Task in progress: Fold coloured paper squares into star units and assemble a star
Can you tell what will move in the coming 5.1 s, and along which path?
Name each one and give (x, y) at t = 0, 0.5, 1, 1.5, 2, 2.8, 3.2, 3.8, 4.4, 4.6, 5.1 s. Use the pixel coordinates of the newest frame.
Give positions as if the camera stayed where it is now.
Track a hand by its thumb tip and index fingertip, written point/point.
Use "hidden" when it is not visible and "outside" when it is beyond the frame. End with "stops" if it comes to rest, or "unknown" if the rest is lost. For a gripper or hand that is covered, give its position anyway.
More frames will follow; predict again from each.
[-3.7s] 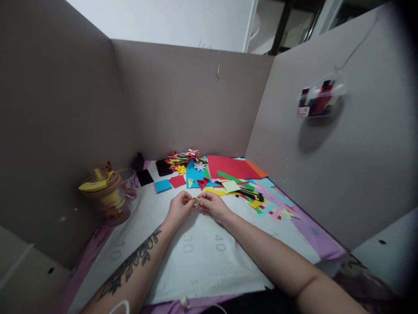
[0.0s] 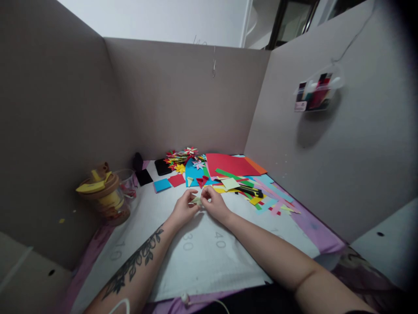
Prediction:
pale green folded paper unit: (198, 201) (197, 199) (199, 200) (197, 202) (198, 202) (196, 209) (200, 194) hidden hidden hidden hidden
left hand: (199, 206)/(198, 194) (191, 196)/(191, 199) (197, 199)/(197, 203) (194, 195)/(194, 201) (199, 200)/(195, 206) (191, 197)/(192, 200) (187, 196)/(188, 198) (190, 197)/(192, 199) (194, 206)/(196, 208) (197, 214)/(196, 217) (197, 215)/(196, 217)
right hand: (204, 199)/(204, 198) (204, 197)/(205, 196) (202, 199)/(202, 198) (202, 199)/(203, 198) (200, 199)/(202, 194) (199, 204)/(200, 197) (203, 189)/(200, 188) (197, 187)/(195, 189) (182, 185)/(183, 185) (166, 192)/(166, 188) (163, 194)/(161, 190)

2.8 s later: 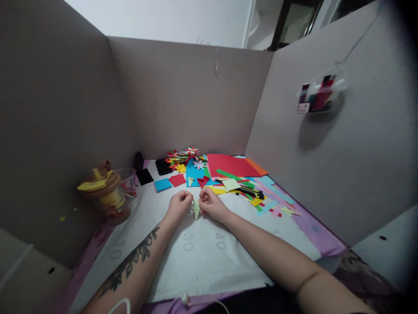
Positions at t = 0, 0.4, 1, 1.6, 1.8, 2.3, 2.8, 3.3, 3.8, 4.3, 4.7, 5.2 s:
pale green folded paper unit: (197, 209) (200, 194) hidden hidden hidden hidden hidden hidden hidden hidden hidden hidden
blue paper square: (163, 185) (163, 185) (163, 185) (163, 185) (163, 185) (159, 187) (159, 186) (159, 187) (159, 186) (167, 172) (191, 187) (193, 190)
blue paper square: hidden hidden hidden hidden hidden hidden hidden hidden hidden (164, 171) (189, 187) (192, 190)
left hand: (192, 197)/(193, 200) (188, 196)/(189, 198) (190, 197)/(192, 199) (194, 206)/(196, 208) (198, 214)/(196, 217) (198, 215)/(196, 217) (197, 215)/(195, 218) (197, 215)/(196, 218) (197, 215)/(195, 218) (192, 204)/(192, 207) (195, 201)/(198, 193) (195, 204)/(198, 199)
right hand: (200, 204)/(201, 197) (204, 189)/(200, 188) (197, 188)/(196, 189) (183, 185)/(184, 185) (167, 191)/(166, 188) (164, 193)/(162, 190) (164, 193)/(161, 189) (165, 192)/(162, 189) (165, 191)/(162, 190) (174, 169)/(172, 170) (194, 196)/(192, 198) (193, 199)/(192, 199)

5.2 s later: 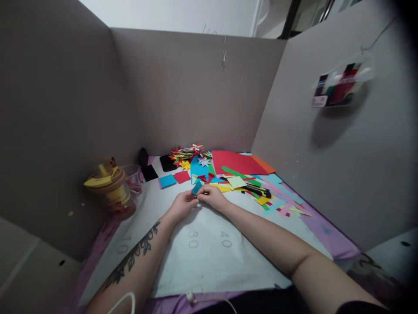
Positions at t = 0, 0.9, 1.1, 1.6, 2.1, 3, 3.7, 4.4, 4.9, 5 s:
blue paper square: (197, 188) (196, 184) (194, 184) (192, 184) (195, 187) (196, 192) (195, 187) (201, 209) stops
blue paper square: (197, 188) (192, 187) (191, 186) (190, 185) (193, 188) (171, 193) stops
left hand: (200, 202)/(203, 196) (191, 191)/(191, 187) (191, 191)/(191, 186) (191, 191)/(190, 188) (188, 185)/(188, 182) (194, 194)/(193, 191) (188, 189)/(186, 192) (193, 217)/(195, 219) (193, 207)/(192, 214) (193, 206)/(191, 213)
right hand: (197, 196)/(197, 196) (201, 192)/(199, 177) (199, 193)/(198, 177) (196, 198)/(196, 179) (202, 190)/(200, 192) (202, 192)/(201, 191) (206, 185)/(207, 183) (211, 211)/(207, 212) (207, 207)/(210, 210) (206, 206)/(210, 209)

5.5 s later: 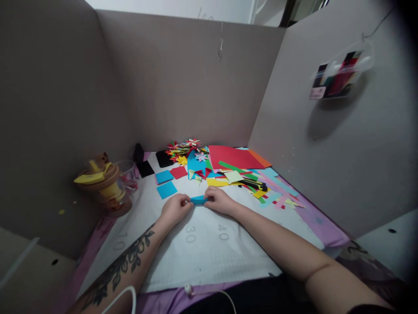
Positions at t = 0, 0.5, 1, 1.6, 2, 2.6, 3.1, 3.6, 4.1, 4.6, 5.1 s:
blue paper square: (199, 201) (196, 189) stops
left hand: (191, 203)/(191, 205) (192, 197)/(193, 196) (193, 196)/(190, 200) (193, 194)/(186, 199) stops
right hand: (205, 203)/(204, 201) (205, 194)/(205, 193) (204, 192)/(207, 193) (204, 192)/(209, 194) (204, 192)/(209, 195) (204, 191)/(209, 195) (204, 192)/(208, 195) (204, 191)/(210, 194) stops

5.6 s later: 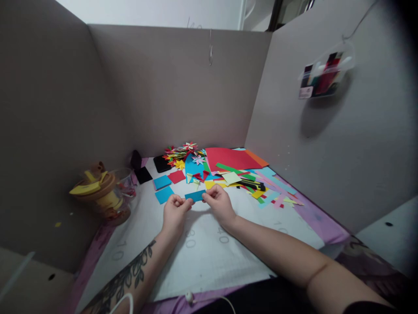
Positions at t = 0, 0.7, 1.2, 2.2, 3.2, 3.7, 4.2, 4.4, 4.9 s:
left hand: (192, 199)/(181, 203) (193, 200)/(184, 199) (195, 201)/(185, 199) (196, 203)/(187, 199) (197, 202)/(189, 197) (192, 202)/(185, 197) (195, 201)/(189, 196) (194, 203)/(188, 196) (189, 209)/(197, 203)
right hand: (203, 194)/(208, 195) (198, 199)/(201, 191) (196, 200)/(197, 201) (200, 198)/(203, 202) (198, 199)/(204, 203) (209, 188)/(209, 185) (204, 200)/(202, 201) (204, 202)/(199, 202) (204, 205)/(199, 208)

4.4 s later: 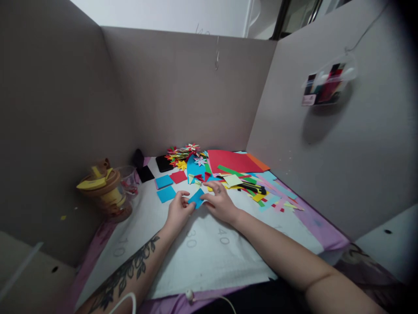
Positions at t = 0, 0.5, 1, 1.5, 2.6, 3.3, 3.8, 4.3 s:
left hand: (195, 203)/(190, 196) (190, 208)/(198, 203) (195, 215)/(201, 213) (194, 215)/(201, 214) (195, 216)/(201, 214) (194, 217)/(199, 217) (193, 213)/(200, 211) (193, 210)/(196, 212)
right hand: (206, 203)/(200, 202) (206, 205)/(200, 209) (206, 207)/(202, 208) (204, 202)/(203, 205) (201, 202)/(202, 204) (208, 197)/(208, 196) (204, 208)/(201, 210) (203, 208)/(197, 210)

